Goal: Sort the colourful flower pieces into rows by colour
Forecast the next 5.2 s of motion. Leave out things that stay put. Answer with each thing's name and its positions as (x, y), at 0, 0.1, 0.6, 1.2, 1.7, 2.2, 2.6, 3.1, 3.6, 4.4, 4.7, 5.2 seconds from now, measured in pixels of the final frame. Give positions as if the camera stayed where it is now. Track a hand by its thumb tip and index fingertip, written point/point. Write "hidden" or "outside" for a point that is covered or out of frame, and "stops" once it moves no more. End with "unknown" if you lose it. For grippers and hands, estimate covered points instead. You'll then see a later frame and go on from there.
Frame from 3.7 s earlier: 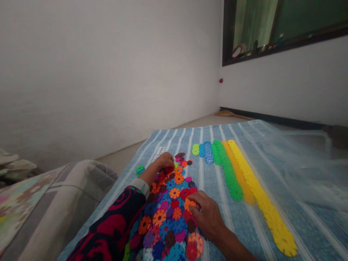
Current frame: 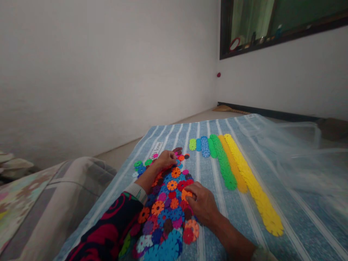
sky blue flower piece: (177, 162) (178, 162) (197, 148) (198, 148) (199, 148) (199, 148) (199, 148) hidden hidden hidden hidden hidden
sky blue flower piece: hidden hidden hidden hidden hidden (181, 165) (194, 152) (198, 149) stops
left hand: (178, 163)/(174, 162) (179, 162)/(175, 162) (194, 149)/(194, 149) (194, 148)/(196, 148) (178, 167)/(182, 166) (177, 167)/(180, 166) (192, 152)/(191, 152) (196, 149)/(196, 149) (190, 150)/(191, 149) (165, 179)/(166, 179) (165, 180)/(166, 180) (165, 180)/(162, 179)

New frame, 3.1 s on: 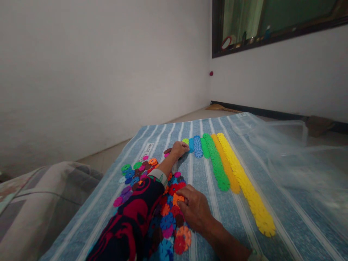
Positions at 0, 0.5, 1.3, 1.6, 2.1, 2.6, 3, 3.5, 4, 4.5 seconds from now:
blue flower piece: hidden hidden hidden (159, 184) (157, 184) (182, 160) (199, 155) (198, 155) (198, 157) (199, 157)
left hand: (189, 150)/(189, 150) (183, 151)/(184, 150) (155, 184)/(156, 184) (156, 185)/(157, 185) (155, 186)/(152, 184) (180, 161)/(177, 160) (197, 154)/(196, 154) (192, 152)/(193, 150) (197, 162)/(194, 163) (196, 159)/(193, 160)

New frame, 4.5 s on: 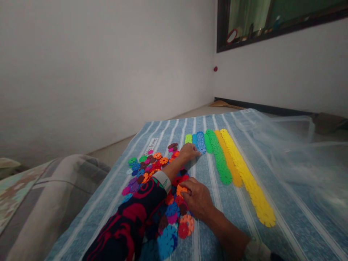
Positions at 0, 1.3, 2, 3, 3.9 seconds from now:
blue flower piece: hidden (164, 188) (164, 187) (200, 152) (203, 153)
left hand: (199, 154)/(196, 154) (159, 185)/(162, 186) (158, 191)/(161, 188) (198, 152)/(197, 151) (184, 162)/(183, 162)

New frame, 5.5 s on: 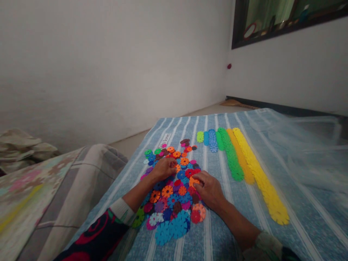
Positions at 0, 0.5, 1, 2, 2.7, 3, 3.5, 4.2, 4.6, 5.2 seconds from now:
orange flower piece: (194, 181) (193, 182) (194, 182) (193, 180) (193, 181) (193, 181) (194, 181) (199, 176) (201, 177) (205, 175)
blue flower piece: hidden (184, 180) (182, 177) (212, 149) stops
left hand: (174, 170)/(176, 169) (181, 179)/(177, 177) (178, 181)/(175, 177) (211, 148)/(208, 148) (210, 146)/(209, 146) (200, 147)/(199, 148) (184, 167)/(187, 165) (187, 175)/(187, 174) (185, 174)/(185, 174) (184, 181)/(181, 183)
right hand: (197, 184)/(191, 180) (196, 184)/(191, 180) (196, 184)/(190, 180) (196, 183)/(189, 179) (196, 184)/(189, 179) (196, 184)/(190, 179) (197, 184)/(191, 181) (201, 175)/(200, 173) (203, 174)/(201, 174) (207, 171)/(205, 171)

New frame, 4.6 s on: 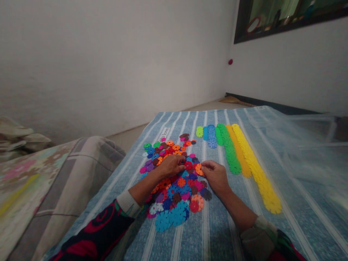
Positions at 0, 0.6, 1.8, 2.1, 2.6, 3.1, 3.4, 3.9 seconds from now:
sky blue flower piece: hidden (185, 174) (182, 161) (198, 151) (204, 137) stops
left hand: (184, 167)/(184, 167) (183, 174)/(179, 176) (184, 162)/(177, 162) (199, 149)/(197, 149) (200, 137)/(203, 136) (202, 136)/(206, 135) (197, 137)/(200, 136) (179, 156)/(184, 156)

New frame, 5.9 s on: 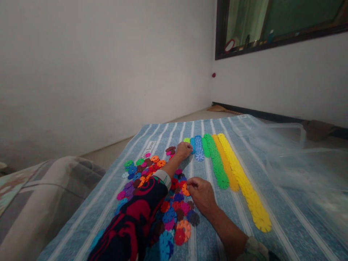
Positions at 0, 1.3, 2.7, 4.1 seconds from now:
sky blue flower piece: hidden (177, 191) (172, 190) (191, 152)
left hand: (190, 151)/(193, 151) (173, 185)/(170, 186) (170, 191)/(167, 189) (189, 152)/(188, 153)

